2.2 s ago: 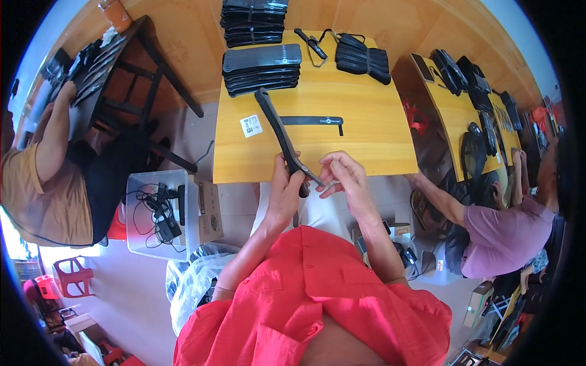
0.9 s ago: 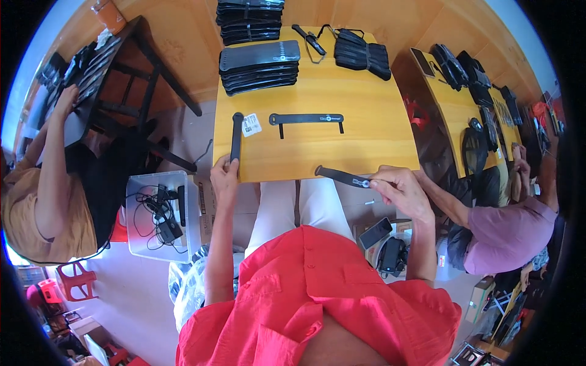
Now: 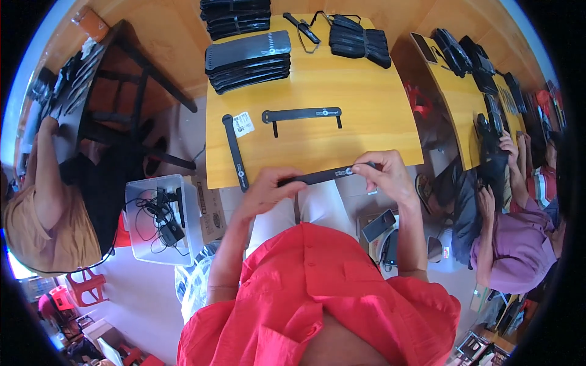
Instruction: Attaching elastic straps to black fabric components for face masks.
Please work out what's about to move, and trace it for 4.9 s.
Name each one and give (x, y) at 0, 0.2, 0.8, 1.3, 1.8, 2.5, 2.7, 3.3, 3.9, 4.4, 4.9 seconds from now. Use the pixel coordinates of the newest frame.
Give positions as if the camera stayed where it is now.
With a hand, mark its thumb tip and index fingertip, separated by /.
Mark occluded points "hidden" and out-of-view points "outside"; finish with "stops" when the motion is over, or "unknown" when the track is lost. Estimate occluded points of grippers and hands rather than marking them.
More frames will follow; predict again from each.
black strip with logo: (325, 175) (313, 160) (306, 122) (305, 120) stops
left hand: (305, 186)/(305, 183) (281, 167)/(284, 167) (269, 124)/(268, 122) (266, 123)/(264, 122) stops
right hand: (355, 167)/(353, 171) (357, 153)/(354, 157) (347, 118)/(346, 121) (344, 117)/(344, 120) stops

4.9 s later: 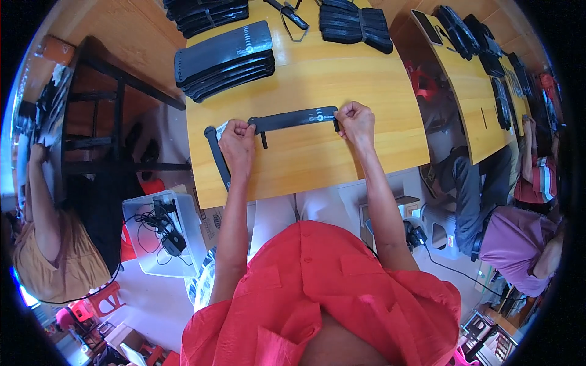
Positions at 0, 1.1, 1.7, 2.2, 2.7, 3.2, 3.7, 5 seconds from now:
bunch of black strips: (220, 161) (220, 161) (220, 161) (220, 161) (232, 170) (259, 157) (268, 154) (260, 161)
left hand: (252, 126)/(247, 128) (293, 145)/(275, 116) (290, 139)/(263, 113) (206, 203)/(206, 194) (239, 195)/(251, 191) (285, 197)/(297, 189) (299, 196)/(308, 190) (302, 203)/(305, 200)
right hand: (337, 112)/(340, 117) (304, 137)/(312, 111) (321, 125)/(335, 102) (261, 191)/(260, 166) (253, 208)/(246, 196) (305, 210)/(300, 200) (317, 209)/(311, 203) (314, 206)/(312, 207)

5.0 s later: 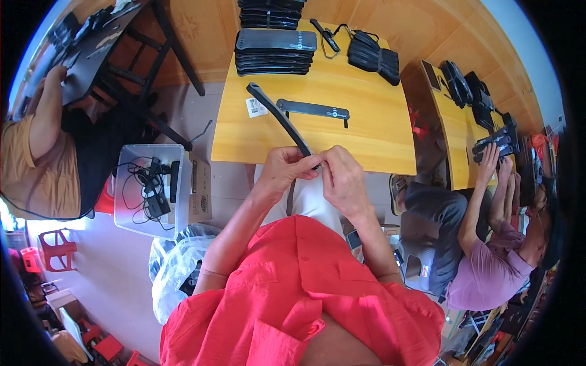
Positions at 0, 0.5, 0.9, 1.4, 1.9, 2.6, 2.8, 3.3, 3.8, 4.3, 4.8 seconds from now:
bunch of black strips: (287, 124) (295, 131) (312, 130) (327, 176) (252, 171) (243, 129) stops
black strip with logo: hidden hidden hidden (374, 148) (429, 133) (410, 152) (386, 166) (325, 148) (314, 121) stops
left hand: (317, 158)/(317, 161) (312, 157)/(318, 163) (320, 161)/(326, 171) (295, 201)/(291, 214) (235, 208)/(237, 219) (236, 163)/(238, 168) (260, 152)/(255, 141) (294, 154)/(296, 154) (277, 117)/(277, 115) stops
right hand: (327, 160)/(327, 158) (324, 163)/(322, 155) (328, 156)/(326, 153) (402, 130)/(399, 129) (458, 129)/(455, 129) (434, 151)/(433, 143) (396, 169)/(394, 155) (367, 145)/(367, 140) (351, 124)/(350, 124) stops

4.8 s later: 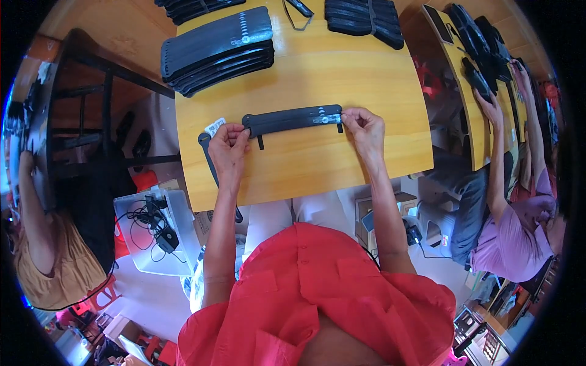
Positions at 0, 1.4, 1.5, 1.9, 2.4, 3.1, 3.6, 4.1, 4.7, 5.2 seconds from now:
left hand: (246, 130)/(243, 128) (246, 130)/(241, 129) (245, 130)/(241, 129) (245, 129)/(241, 128) (245, 128)/(242, 128) (246, 127)/(242, 127) (245, 127)/(241, 127) (245, 125)/(239, 124) (241, 122)/(231, 116) (299, 144)/(287, 111)
right hand: (343, 116)/(343, 113) (341, 115)/(342, 115) (341, 115)/(342, 114) (342, 116)/(342, 115) (342, 115)/(343, 114) (342, 113)/(343, 114) (342, 113)/(343, 113) (340, 110)/(342, 110) (353, 102)/(349, 103) (326, 128)/(331, 113)

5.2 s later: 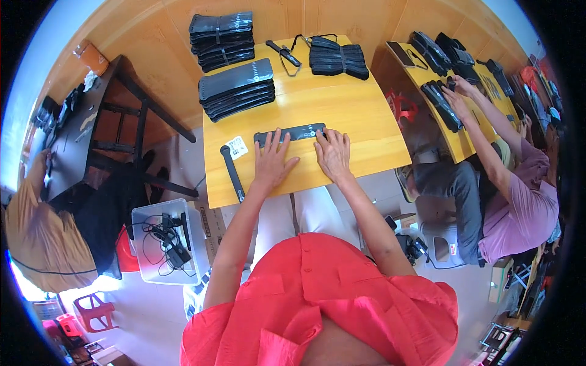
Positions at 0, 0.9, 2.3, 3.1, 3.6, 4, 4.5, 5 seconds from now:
bunch of black strips: (233, 174) (233, 174) (239, 175) (258, 155) (257, 161) (256, 162) (254, 162) (273, 168)
left hand: (297, 159)/(287, 134) (291, 157)/(279, 134) (251, 189)/(260, 184) (285, 179)/(288, 181) (288, 180)/(292, 182) (291, 182)/(294, 186) (287, 186)/(291, 184) (289, 197)/(297, 196)
right hand: (317, 144)/(320, 133) (308, 146)/(319, 126) (265, 201)/(260, 186) (299, 188)/(293, 182) (302, 186)/(295, 181) (302, 179)/(298, 179) (296, 176)/(295, 174) (298, 204)/(293, 193)

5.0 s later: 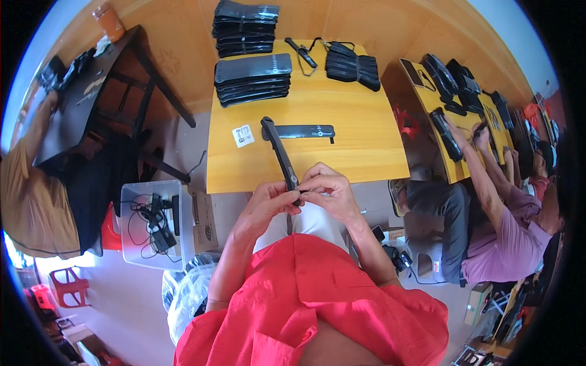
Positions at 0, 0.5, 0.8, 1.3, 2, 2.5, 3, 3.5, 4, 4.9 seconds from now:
bunch of black strips: (283, 159) (285, 160) (286, 168) (291, 177) (317, 212) (233, 167) (231, 160) stops
black strip with logo: hidden hidden hidden hidden (378, 154) (401, 136) (386, 161) (320, 188) (304, 160) (300, 141)
left hand: (294, 190)/(301, 190) (297, 183)/(301, 193) (300, 187)/(301, 207) (301, 191)/(304, 208) (277, 240)/(266, 258) (229, 198)/(235, 213) (218, 196)/(222, 198) (305, 208)/(304, 199) (272, 163)/(272, 162) (263, 142)/(262, 141)
right hand: (303, 198)/(300, 186) (302, 186)/(301, 184) (305, 183)/(305, 184) (305, 186)/(306, 188) (407, 122)/(406, 129) (435, 126)/(431, 127) (408, 164)/(407, 159) (355, 177)/(351, 168) (342, 157)/(345, 155) (336, 139)/(336, 139)

